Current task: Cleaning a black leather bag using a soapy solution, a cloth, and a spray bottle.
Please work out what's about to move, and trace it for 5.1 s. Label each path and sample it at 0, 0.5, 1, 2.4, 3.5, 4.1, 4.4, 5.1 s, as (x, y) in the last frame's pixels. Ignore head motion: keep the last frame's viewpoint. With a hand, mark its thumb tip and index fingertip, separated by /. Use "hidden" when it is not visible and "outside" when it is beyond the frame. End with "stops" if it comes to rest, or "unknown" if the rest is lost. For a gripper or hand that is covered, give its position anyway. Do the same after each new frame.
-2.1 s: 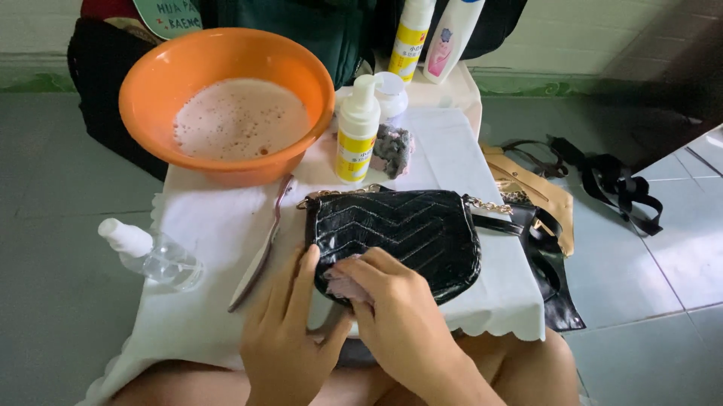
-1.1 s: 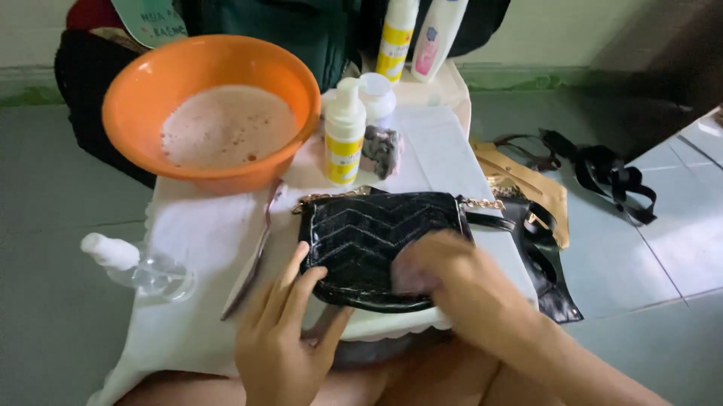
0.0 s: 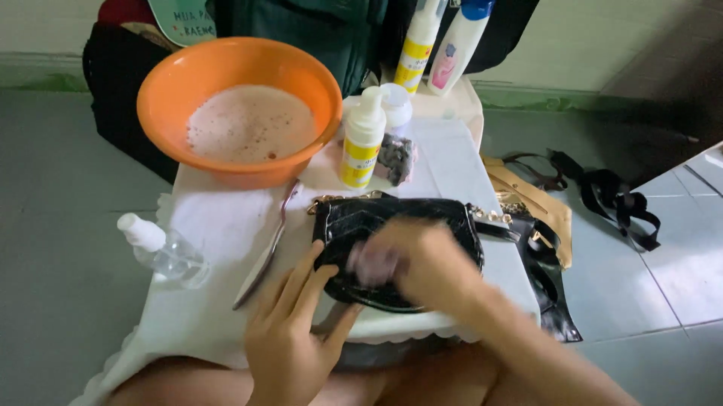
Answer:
pink cleaning cloth: (373, 263) (344, 254) (324, 230) (444, 247) (408, 227) (412, 242) (416, 237) (391, 213)
right hand: (404, 272)/(374, 254) (370, 254)/(341, 239) (348, 239)/(324, 232) (440, 271)/(417, 261) (426, 263)/(395, 251) (423, 290)/(386, 250) (429, 280)/(397, 260) (382, 260)/(393, 215)

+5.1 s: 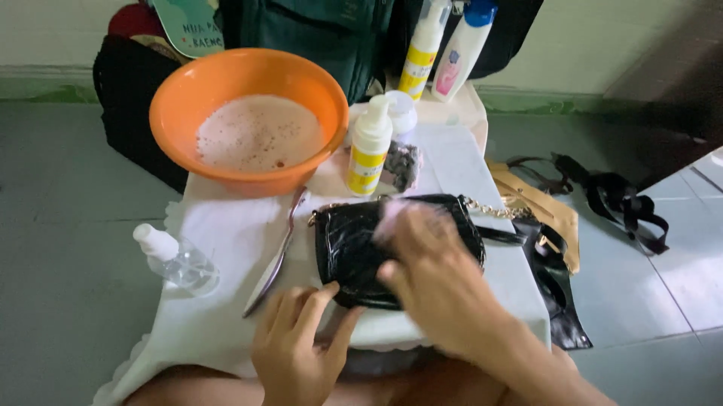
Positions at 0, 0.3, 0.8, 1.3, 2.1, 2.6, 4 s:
pink cleaning cloth: (398, 220) (407, 205) (346, 231) (328, 237) (413, 254) (405, 264) (284, 167)
right hand: (389, 267)/(400, 222) (393, 240)/(406, 208) (367, 227)/(360, 216) (350, 240)/(349, 238) (444, 258)/(425, 240) (428, 275)/(423, 275) (310, 173)/(285, 159)

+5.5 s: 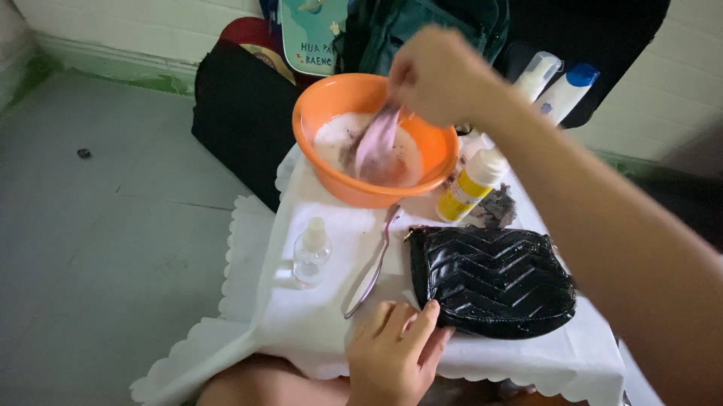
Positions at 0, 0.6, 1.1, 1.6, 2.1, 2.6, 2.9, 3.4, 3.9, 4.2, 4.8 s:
pink cleaning cloth: (376, 144) (381, 168) (387, 148) (376, 164) (383, 142) (377, 156) (368, 165) (397, 129) (404, 99) (399, 109) (387, 135)
right hand: (401, 92)/(398, 93) (382, 142)/(382, 149) (410, 104)/(402, 106) (392, 134)/(384, 135) (403, 97)/(399, 87) (395, 118)/(385, 124) (377, 184)/(378, 178) (396, 110)/(380, 127) (396, 118)/(421, 111) (394, 113)/(398, 116) (376, 123)/(372, 133)

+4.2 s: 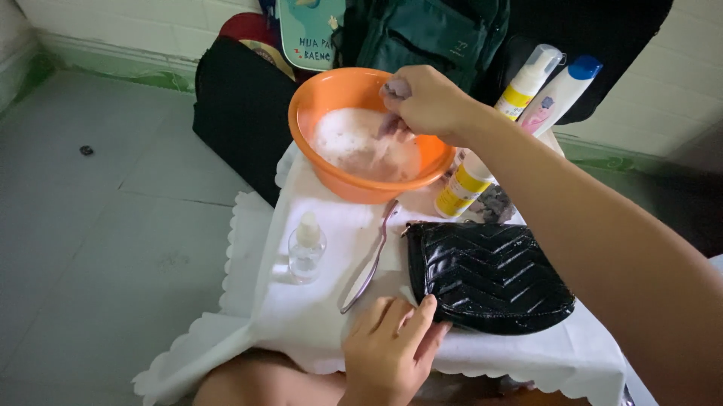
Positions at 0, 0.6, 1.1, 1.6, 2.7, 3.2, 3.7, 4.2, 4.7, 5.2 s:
pink cleaning cloth: (394, 104) (382, 130) (371, 119) hidden (369, 114) hidden hidden hidden (374, 92) (490, 297)
left hand: (442, 326)/(436, 300) (441, 325)/(433, 299) (441, 325)/(434, 299) (442, 325)/(434, 299) (440, 325)/(436, 299) (439, 324)/(433, 297) (439, 325)/(433, 299) (441, 324)/(434, 299) (444, 328)/(438, 302) (488, 333)/(478, 285)
right hand: (390, 108)/(394, 111) (372, 118)/(368, 128) (362, 94)/(375, 131) (366, 96)/(391, 121) (357, 118)/(348, 111) (356, 91)/(368, 124) (370, 68)/(383, 107) (388, 50)/(391, 92) (369, 89)/(357, 78) (514, 276)/(484, 264)

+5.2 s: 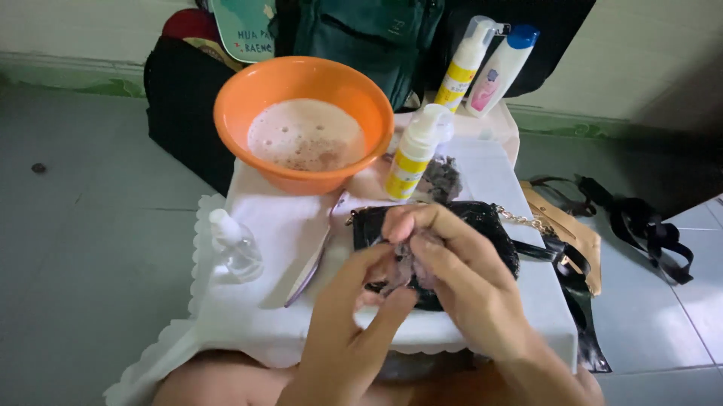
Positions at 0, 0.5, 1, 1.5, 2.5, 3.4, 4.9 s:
pink cleaning cloth: (404, 264) (422, 245) (431, 229) (414, 269) (443, 269) (437, 262) (489, 268)
left hand: (408, 300)/(400, 255) (387, 243)/(384, 243) (375, 234)/(372, 232) (422, 288)/(411, 252) (375, 246)/(378, 223) (421, 294)/(409, 245) (430, 284)/(431, 259)
right hand: (420, 241)/(392, 232) (461, 246)/(458, 227) (511, 232)/(514, 213) (431, 291)/(436, 270) (488, 265)/(493, 272) (448, 303)/(457, 251) (492, 274)/(490, 259)

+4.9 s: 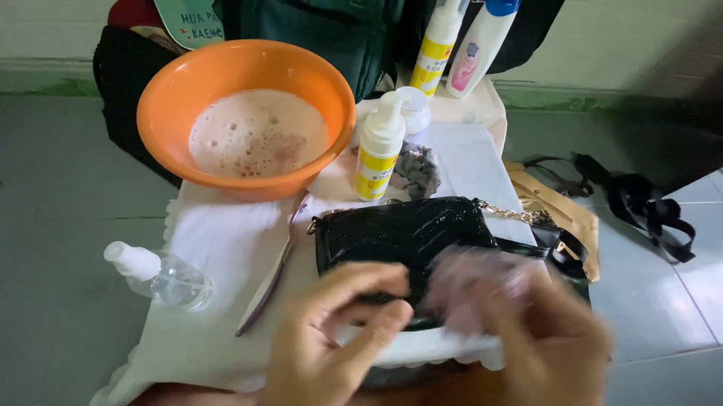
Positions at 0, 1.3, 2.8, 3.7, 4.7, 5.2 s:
pink cleaning cloth: (474, 288) (332, 279) (474, 181) stops
clear spray bottle with white nozzle: (163, 277) (163, 277) (163, 277) (317, 263) (335, 327) (261, 315)
left hand: (399, 316)/(400, 283) (377, 324)/(289, 204) (186, 288)/(10, 251) (328, 280)/(368, 224) (360, 328)/(426, 289) (278, 312)/(319, 265)
right hand: (479, 294)/(475, 276) (352, 307)/(325, 269) (509, 173)/(501, 170) (523, 176)/(508, 177) (522, 180)/(509, 179) (516, 181)/(506, 182)

